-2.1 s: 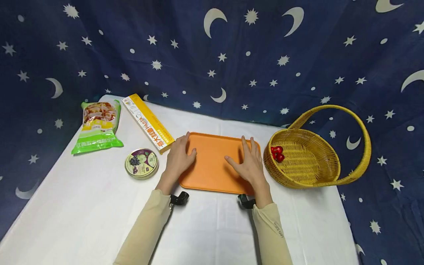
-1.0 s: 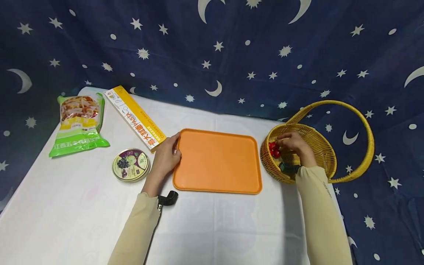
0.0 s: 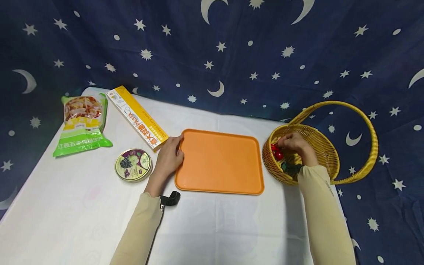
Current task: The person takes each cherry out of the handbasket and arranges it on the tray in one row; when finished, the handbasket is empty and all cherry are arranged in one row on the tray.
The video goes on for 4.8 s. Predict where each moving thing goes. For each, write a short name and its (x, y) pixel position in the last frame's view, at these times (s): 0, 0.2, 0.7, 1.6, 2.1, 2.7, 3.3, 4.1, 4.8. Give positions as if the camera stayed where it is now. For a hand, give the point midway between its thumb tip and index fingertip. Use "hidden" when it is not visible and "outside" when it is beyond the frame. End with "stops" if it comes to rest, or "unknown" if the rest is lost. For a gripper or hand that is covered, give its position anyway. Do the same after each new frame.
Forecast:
dark red cherry: (278, 149) (278, 145) (289, 137) (198, 144) stops
right hand: (280, 145) (283, 143) (292, 135) (199, 144) (196, 144) (196, 143) (194, 143) (237, 135) (284, 145)

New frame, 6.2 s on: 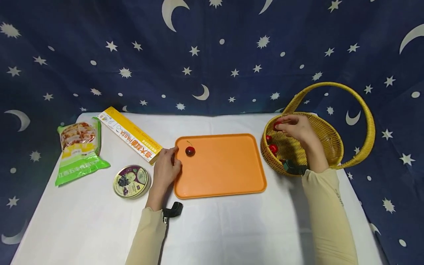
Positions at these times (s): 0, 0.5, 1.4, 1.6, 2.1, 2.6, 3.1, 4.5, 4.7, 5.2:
red cherry: (278, 126) (256, 129) (199, 150) stops
red cherry: (268, 138) (268, 138) (268, 138) (268, 138) (268, 138) (268, 138) hidden (270, 131) (266, 126) (218, 142)
right hand: (279, 124) (256, 128) (200, 151) (199, 151) (201, 150) (204, 148) (244, 126) (271, 131) (266, 126) (218, 143)

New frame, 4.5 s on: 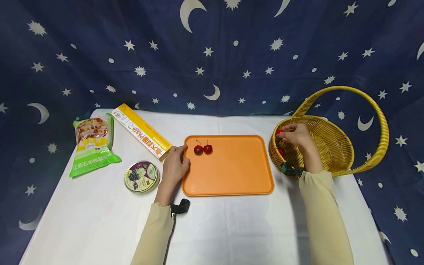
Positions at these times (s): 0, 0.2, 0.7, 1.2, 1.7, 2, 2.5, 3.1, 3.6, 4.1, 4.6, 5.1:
red cherry: (280, 133) (276, 127) (226, 142) (217, 148) stops
red cherry: (281, 151) (281, 151) (281, 151) (281, 151) (281, 151) (281, 151) (281, 151) (281, 151) (283, 151) (283, 151) (288, 135) (274, 130)
right hand: (280, 133) (276, 127) (227, 143) (217, 148) (217, 149) (223, 142) (275, 127) (282, 145) (281, 150) (280, 146) (292, 133) (276, 130)

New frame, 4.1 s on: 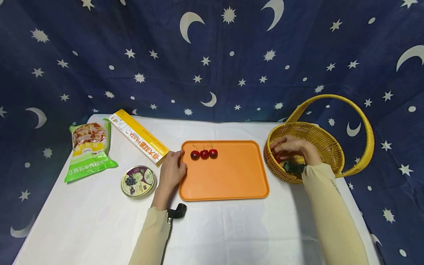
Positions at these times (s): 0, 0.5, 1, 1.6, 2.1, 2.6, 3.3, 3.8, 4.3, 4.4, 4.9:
red cherry: (278, 156) (282, 140) (268, 135) (227, 150) (223, 152) stops
red cherry: (276, 159) (276, 159) (276, 159) (276, 159) (276, 159) (276, 159) (276, 159) (276, 155) (248, 141) (241, 145) (230, 152)
right hand: (274, 151) (286, 138) (270, 135) (226, 150) (224, 152) (228, 150) (278, 151) (276, 153) (250, 142) (242, 146) (231, 151)

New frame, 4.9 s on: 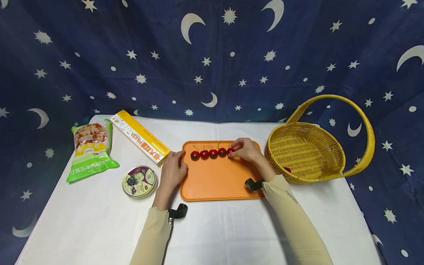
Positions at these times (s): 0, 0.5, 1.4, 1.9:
red cherry: (288, 170) (287, 169) (287, 166) (280, 156)
right hand: (232, 152) (272, 138) (286, 170) (282, 155)

